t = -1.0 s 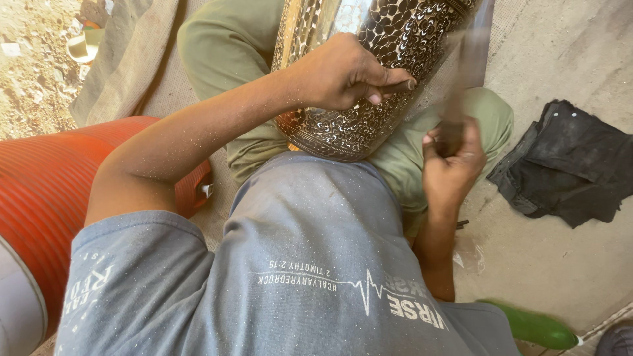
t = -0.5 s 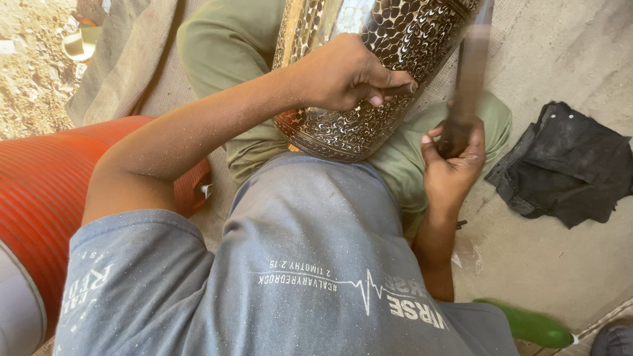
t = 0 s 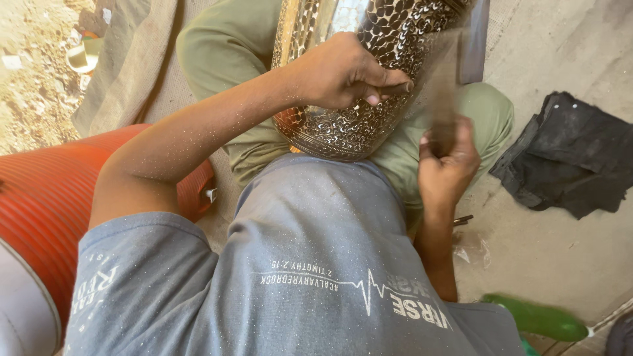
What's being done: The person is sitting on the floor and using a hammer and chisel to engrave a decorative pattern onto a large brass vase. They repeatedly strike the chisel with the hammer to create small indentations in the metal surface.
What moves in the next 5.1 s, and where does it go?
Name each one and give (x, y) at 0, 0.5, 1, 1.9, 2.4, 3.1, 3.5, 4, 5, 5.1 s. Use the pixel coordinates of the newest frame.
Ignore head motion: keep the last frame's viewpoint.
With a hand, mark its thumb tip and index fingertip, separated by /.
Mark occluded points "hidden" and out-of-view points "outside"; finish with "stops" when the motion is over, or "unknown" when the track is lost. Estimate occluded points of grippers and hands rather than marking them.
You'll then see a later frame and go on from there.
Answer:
wooden stick mallet: (443, 94) (410, 114) (463, 127) (405, 136) (455, 143) (405, 134) (403, 130) (460, 127) (431, 104) (445, 93)
small metal chisel: (395, 90) (383, 121) (372, 123) (373, 122) (373, 123) (375, 122) (375, 121) (380, 113) (376, 99) (376, 100)
left hand: (377, 104)/(408, 80) (355, 121)/(397, 113) (343, 120)/(385, 113) (344, 117)/(383, 115) (345, 118)/(384, 118) (348, 117)/(387, 116) (347, 114)/(388, 114) (357, 112)/(391, 107) (354, 105)/(386, 89) (354, 105)/(386, 90)
right hand: (424, 136)/(440, 119) (400, 149)/(428, 134) (411, 148)/(428, 139) (405, 161)/(425, 148) (408, 160)/(424, 149) (408, 156)/(418, 151) (408, 155)/(421, 145) (422, 141)/(440, 134) (437, 124)/(452, 108) (444, 124)/(455, 110)

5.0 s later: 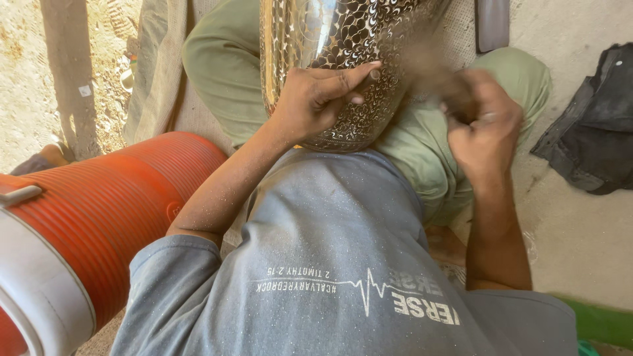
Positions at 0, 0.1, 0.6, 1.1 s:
wooden stick mallet: (438, 77) (453, 61) (418, 94) (449, 73)
right hand: (449, 100)/(463, 78) (456, 99)/(466, 80) (455, 109)/(460, 90) (445, 117)/(453, 90)

